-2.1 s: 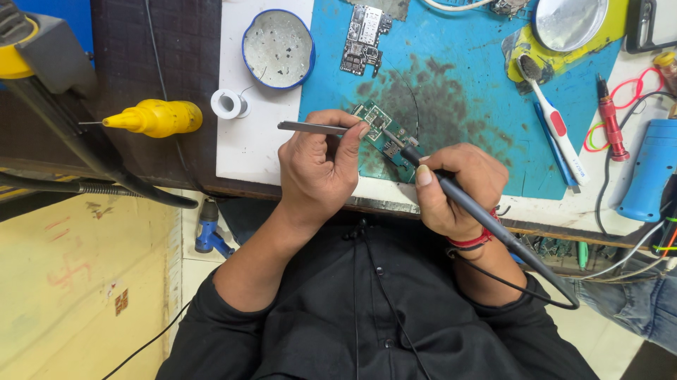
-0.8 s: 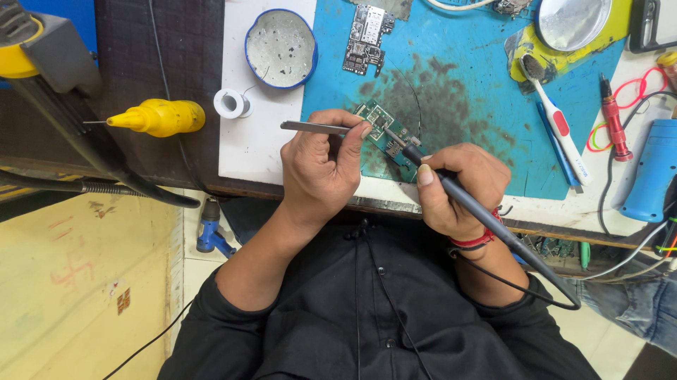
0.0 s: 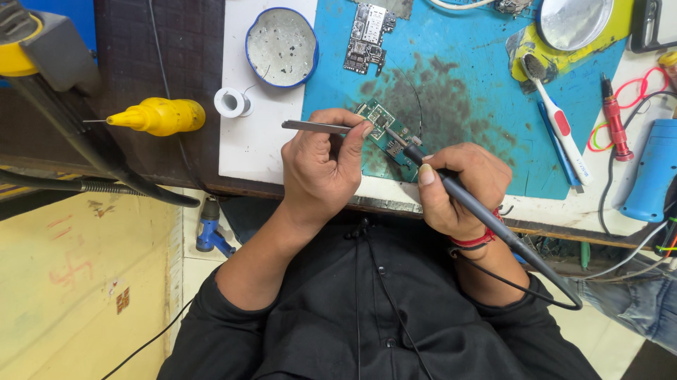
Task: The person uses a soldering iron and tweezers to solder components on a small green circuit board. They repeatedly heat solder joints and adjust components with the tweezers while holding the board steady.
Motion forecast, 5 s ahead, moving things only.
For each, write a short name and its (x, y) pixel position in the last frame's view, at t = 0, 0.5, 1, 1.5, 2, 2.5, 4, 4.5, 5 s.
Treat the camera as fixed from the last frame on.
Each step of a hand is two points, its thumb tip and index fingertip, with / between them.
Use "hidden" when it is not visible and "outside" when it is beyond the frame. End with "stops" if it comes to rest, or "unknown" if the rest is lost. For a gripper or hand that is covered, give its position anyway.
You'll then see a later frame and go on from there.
dark grey soldering iron: (467, 198) (467, 198) (466, 199) (466, 199) (467, 199) (467, 199) (472, 195) (449, 187) (460, 203)
right hand: (423, 164)/(434, 162) (423, 163)/(434, 161) (424, 163)/(434, 163) (424, 163)/(434, 163) (425, 163)/(436, 163) (424, 163)/(435, 163) (440, 162)/(447, 148) (419, 152)/(437, 141) (417, 161)/(431, 159)

